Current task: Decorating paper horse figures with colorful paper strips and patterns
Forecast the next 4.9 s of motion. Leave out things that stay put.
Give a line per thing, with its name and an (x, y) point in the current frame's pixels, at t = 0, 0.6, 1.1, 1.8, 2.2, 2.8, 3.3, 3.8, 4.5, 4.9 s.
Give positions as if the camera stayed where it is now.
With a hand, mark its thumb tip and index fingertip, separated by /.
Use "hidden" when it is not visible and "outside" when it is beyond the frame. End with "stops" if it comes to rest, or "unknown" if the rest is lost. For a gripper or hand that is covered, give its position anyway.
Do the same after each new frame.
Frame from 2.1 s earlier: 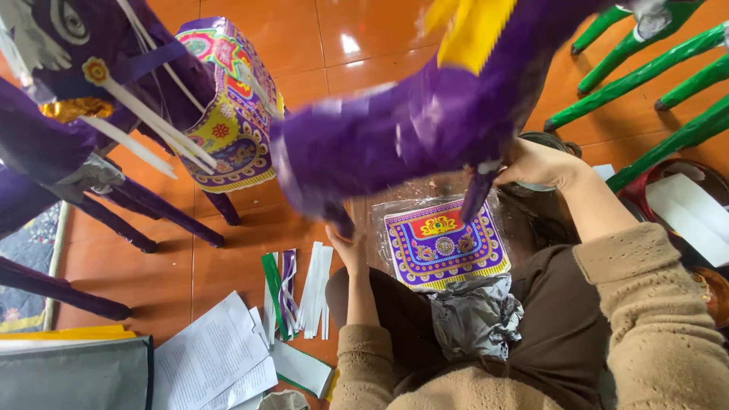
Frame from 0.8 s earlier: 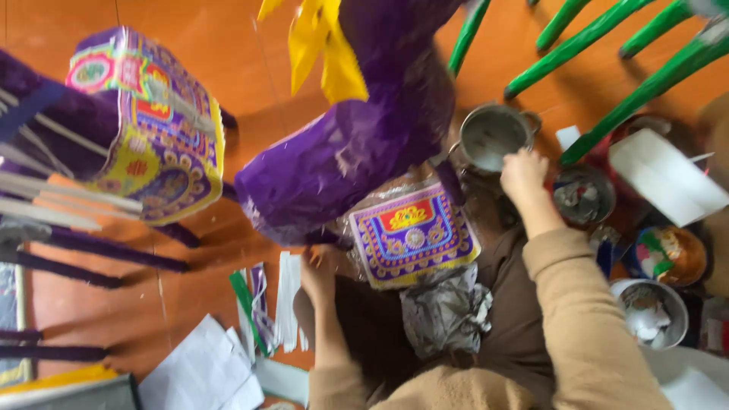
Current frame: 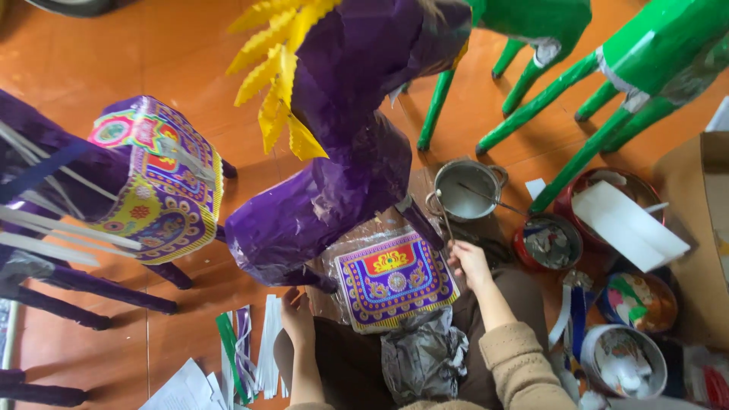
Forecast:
purple paper horse with yellow mane and bare back: (347, 177) (347, 177) (347, 177) (347, 177) (347, 177) (347, 177) (347, 177) (338, 162) (331, 159) (333, 158)
thin glue brush with white tip: (447, 223) (405, 160) (377, 146) (393, 130) (458, 190) (443, 215) (440, 223) (329, 253) (332, 248) (262, 279)
left hand: (305, 296)/(297, 290) (323, 287)/(311, 277) (321, 283)/(312, 283) (320, 282)/(312, 287) (308, 291)/(281, 283) (288, 305)/(272, 300) (303, 294)/(279, 284) (319, 284)/(303, 275) (312, 288)/(304, 278) (316, 281)/(303, 280)
right hand: (455, 248)/(448, 243) (423, 229)/(419, 205) (404, 211)/(404, 189) (411, 186)/(416, 171) (473, 216)/(476, 201) (455, 242)/(460, 233) (450, 257)/(439, 253) (351, 281)/(352, 273) (357, 279)/(349, 271) (304, 289)/(294, 289)

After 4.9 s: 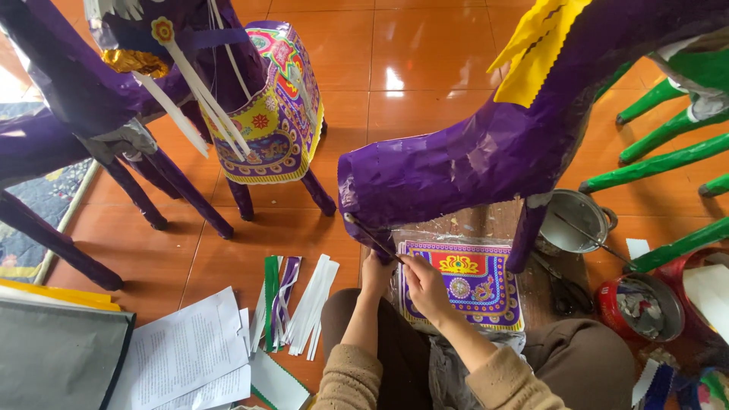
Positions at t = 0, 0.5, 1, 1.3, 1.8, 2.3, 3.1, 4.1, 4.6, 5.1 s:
purple paper horse with yellow mane and bare back: (496, 146) (516, 151) (508, 155) (525, 152) (483, 160) stops
thin glue brush with white tip: (377, 240) (470, 228) (533, 219) (561, 210) (582, 209) (556, 222) (480, 285) (484, 268) (564, 248) (570, 245)
small bunch of white paper strips: (312, 303) (312, 303) (312, 303) (312, 303) (312, 303) (312, 303) (312, 303) (312, 303) (312, 303) (309, 275)
left hand: (400, 259)/(385, 254) (399, 264)/(385, 252) (400, 260)/(387, 252) (400, 260)/(385, 254) (381, 280)/(377, 281) (426, 302)/(427, 259) (412, 304)/(413, 262) (413, 306)/(410, 265) (383, 286)/(384, 286) (319, 270)/(311, 264)
right hand: (405, 264)/(395, 260) (478, 267)/(472, 259) (537, 247)/(535, 239) (549, 235)/(551, 229) (582, 233)/(586, 237) (569, 257)/(558, 251) (499, 290)/(494, 290) (495, 277)/(491, 268) (582, 266)/(584, 257) (537, 297)/(544, 273)

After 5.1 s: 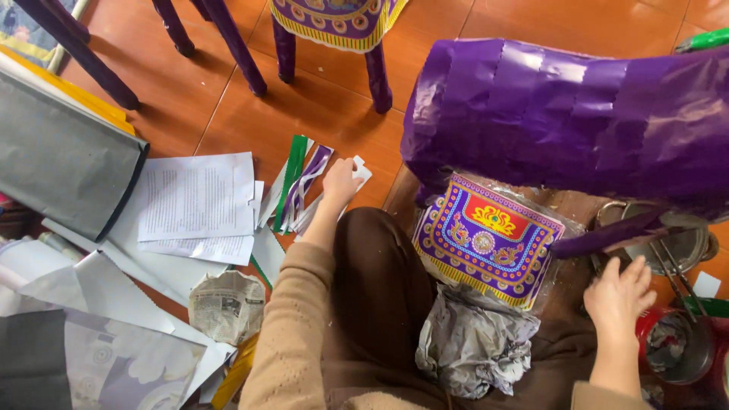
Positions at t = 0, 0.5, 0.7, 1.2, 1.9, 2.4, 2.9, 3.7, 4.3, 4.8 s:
small bunch of white paper strips: (347, 182) (350, 175) (353, 171) (499, 256) outside outside outside outside stops
left hand: (360, 181)/(353, 171) (359, 174)/(358, 174) (356, 171)/(358, 170) (514, 220)/(521, 209) unknown
right hand: (595, 281)/(617, 260) (584, 281)/(602, 264) (579, 285)/(593, 264) (533, 236)/(550, 213) outside outside outside outside outside outside

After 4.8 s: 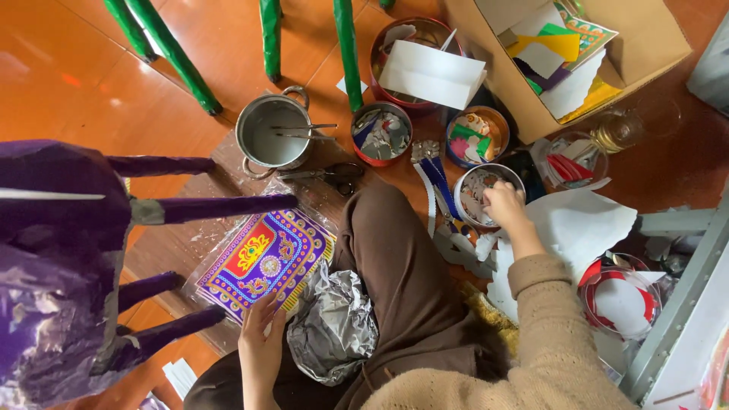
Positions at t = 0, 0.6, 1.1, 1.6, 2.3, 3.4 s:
small colorful paper ornament: (485, 196) (326, 244) (264, 157) (254, 169) (165, 255) outside
left hand: (284, 314)/(275, 296) (329, 255)/(328, 256) (276, 257)/(278, 246) (266, 254)/(268, 245) (178, 260)/(160, 269) outside
right hand: (484, 211)/(488, 205) (332, 253)/(324, 237) (262, 156)/(252, 153) (262, 162)/(251, 164) (197, 235)/(177, 225) outside

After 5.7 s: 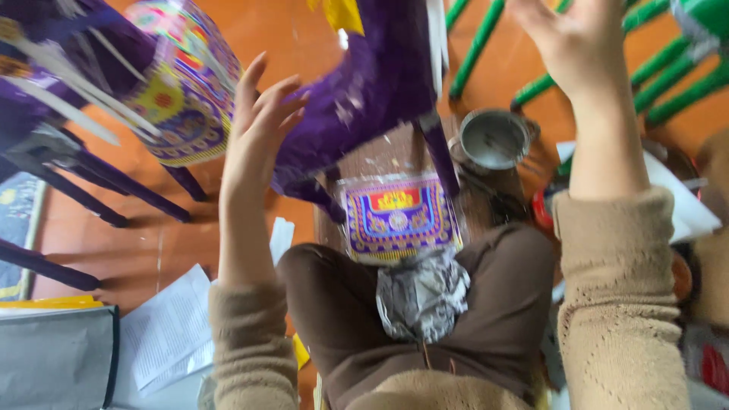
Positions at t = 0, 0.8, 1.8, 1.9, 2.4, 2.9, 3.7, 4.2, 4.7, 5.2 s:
gray-white paper cutout: hidden hidden (442, 247) (417, 244) (377, 212) (385, 204) (379, 215) (386, 224) (386, 229) (396, 218)
left hand: (285, 100)/(273, 65) (358, 235)/(366, 222) (403, 238)/(406, 251) (392, 231)/(385, 244) (376, 206)/(374, 208) (390, 203)/(386, 182) (355, 198)/(361, 187) (359, 212)/(360, 194) (374, 213)/(380, 206) (359, 210)/(360, 209)

